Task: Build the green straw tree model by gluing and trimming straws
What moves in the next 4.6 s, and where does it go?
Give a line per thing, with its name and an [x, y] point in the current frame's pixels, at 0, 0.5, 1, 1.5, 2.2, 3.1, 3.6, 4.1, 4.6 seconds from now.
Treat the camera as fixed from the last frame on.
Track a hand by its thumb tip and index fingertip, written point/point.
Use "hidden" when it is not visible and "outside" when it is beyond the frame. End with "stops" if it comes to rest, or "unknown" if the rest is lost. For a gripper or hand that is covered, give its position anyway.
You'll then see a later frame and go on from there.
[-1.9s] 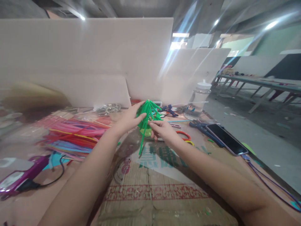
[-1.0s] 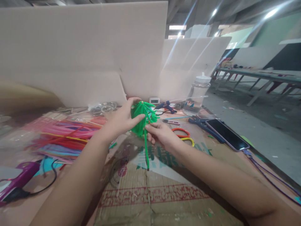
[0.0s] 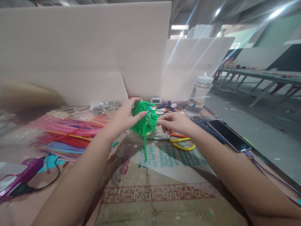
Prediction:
red and yellow handled scissors: [174, 139] [174, 139] [174, 139] [176, 140] [187, 134] [182, 136] [181, 137] [179, 136] [178, 139]
long green straw: [145, 141] [144, 139] [144, 138] [144, 139] [145, 142] [145, 145] [141, 165] stops
left hand: [147, 112]/[142, 101] [145, 111]/[141, 100] [146, 109]/[146, 101] [144, 109]/[144, 100] [147, 110]/[148, 101] [149, 111]/[149, 102] [149, 112]/[149, 102] [148, 111]/[147, 101] [145, 112]/[141, 98]
right hand: [157, 123]/[159, 128] [176, 116]/[174, 117] [176, 134]/[169, 129] [177, 141]/[172, 136] [183, 141]/[182, 136] [178, 144]/[175, 139] [177, 145]/[176, 140] [175, 147]/[176, 141] [181, 142]/[173, 135]

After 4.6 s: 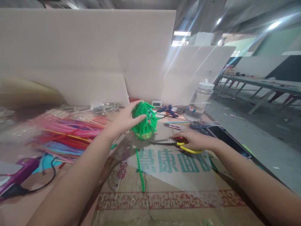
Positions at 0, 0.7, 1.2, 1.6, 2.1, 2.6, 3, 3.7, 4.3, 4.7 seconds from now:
left hand: [146, 115]/[142, 101] [145, 122]/[145, 102] [147, 120]/[148, 103] [148, 112]/[148, 105] [147, 111]/[149, 105] [144, 108]/[146, 103] [125, 98]/[127, 106] [132, 100]/[133, 100] [131, 99]/[132, 102] [144, 107]/[143, 112]
right hand: [180, 147]/[172, 139] [156, 125]/[157, 129] [150, 121]/[153, 129] [149, 124]/[150, 131] [149, 124]/[151, 131] [156, 116]/[154, 124] [155, 118]/[156, 124] [159, 117]/[157, 122] [166, 116]/[163, 118] [162, 115]/[164, 124]

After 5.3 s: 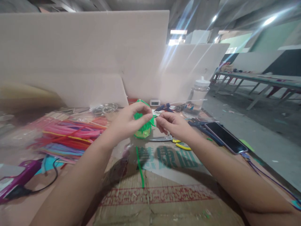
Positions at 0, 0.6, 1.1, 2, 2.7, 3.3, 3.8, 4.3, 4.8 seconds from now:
green straw tree model: [142, 121] [140, 118] [141, 120] [146, 122] [146, 122] [145, 120] [150, 119] [148, 121] [148, 121]
red and yellow handled scissors: [173, 141] [172, 139] [175, 141] [187, 138] [185, 137] [185, 144] [177, 144] stops
left hand: [152, 114]/[150, 118] [126, 102]/[126, 105] [139, 110]/[138, 100] [148, 114]/[149, 104] [150, 115]/[152, 105] [144, 113]/[148, 103] [143, 111]/[146, 105] [146, 114]/[145, 103] [146, 113]/[145, 104]
right hand: [155, 118]/[160, 129] [178, 142]/[170, 137] [177, 142]/[172, 138] [185, 146]/[182, 140] [181, 145]/[183, 142] [184, 152]/[179, 145] [178, 147]/[169, 140] [174, 142]/[170, 142] [141, 161]/[137, 160]

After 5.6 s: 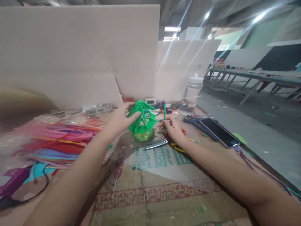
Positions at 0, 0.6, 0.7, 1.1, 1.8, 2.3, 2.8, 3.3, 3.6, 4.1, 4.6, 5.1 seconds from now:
long green straw: [165, 117] [161, 119] [161, 119] [160, 119] [160, 119] [159, 118] [153, 123] [162, 120] [162, 119] stops
left hand: [140, 112]/[137, 104] [137, 110]/[133, 104] [135, 108]/[131, 103] [139, 111]/[135, 104] [143, 114]/[139, 104] [123, 100]/[126, 105] [130, 107]/[130, 103] [134, 110]/[132, 104] [137, 110]/[133, 101] [138, 112]/[136, 100] [139, 109]/[137, 103] [138, 108]/[138, 104]
right hand: [163, 119]/[164, 121] [159, 122]/[161, 124] [159, 122]/[161, 124] [159, 122]/[161, 124] [160, 123]/[160, 124] [160, 123]/[160, 124] [155, 130]/[157, 131] [160, 122]/[161, 123] [159, 122]/[161, 124] stops

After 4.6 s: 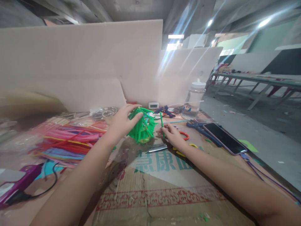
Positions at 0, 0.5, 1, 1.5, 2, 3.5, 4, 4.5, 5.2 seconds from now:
long green straw: [162, 125] [163, 125] [156, 134] [156, 134] [155, 138] [165, 127] stops
left hand: [142, 113]/[141, 107] [141, 112]/[141, 108] [140, 113]/[141, 108] [140, 113]/[140, 108] [140, 113]/[141, 108] [138, 112]/[139, 105] [136, 110]/[138, 106] [139, 116]/[140, 106] [136, 110]/[136, 104]
right hand: [160, 127]/[162, 129] [161, 126]/[163, 129] [155, 132]/[159, 139] [156, 131]/[158, 138] [153, 136]/[156, 141] [164, 124]/[165, 128] stops

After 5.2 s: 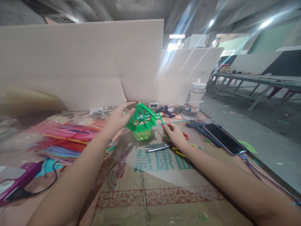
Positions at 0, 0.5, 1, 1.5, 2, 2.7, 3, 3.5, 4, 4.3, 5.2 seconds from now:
green straw tree model: [142, 122] [141, 124] [140, 126] [140, 126] [141, 125] [139, 125] [138, 126] [140, 127] stops
long green straw: [164, 127] [164, 127] [162, 127] [160, 127] [161, 127] [157, 135] stops
small thread snips: hidden hidden hidden hidden hidden [165, 124] [165, 123] [155, 123] [152, 127] stops
left hand: [136, 109]/[136, 104] [136, 110]/[138, 106] [138, 110]/[137, 107] [139, 120]/[136, 117] [140, 120]/[138, 122] [137, 110]/[140, 105] [139, 112]/[141, 106] [143, 114]/[145, 109] stops
right hand: [163, 124]/[164, 129] [163, 125]/[164, 129] [163, 124]/[164, 129] [162, 124]/[164, 129] [163, 125]/[164, 130] [166, 126]/[164, 124] [167, 122]/[166, 122] [159, 125]/[154, 119] [155, 130]/[153, 125] stops

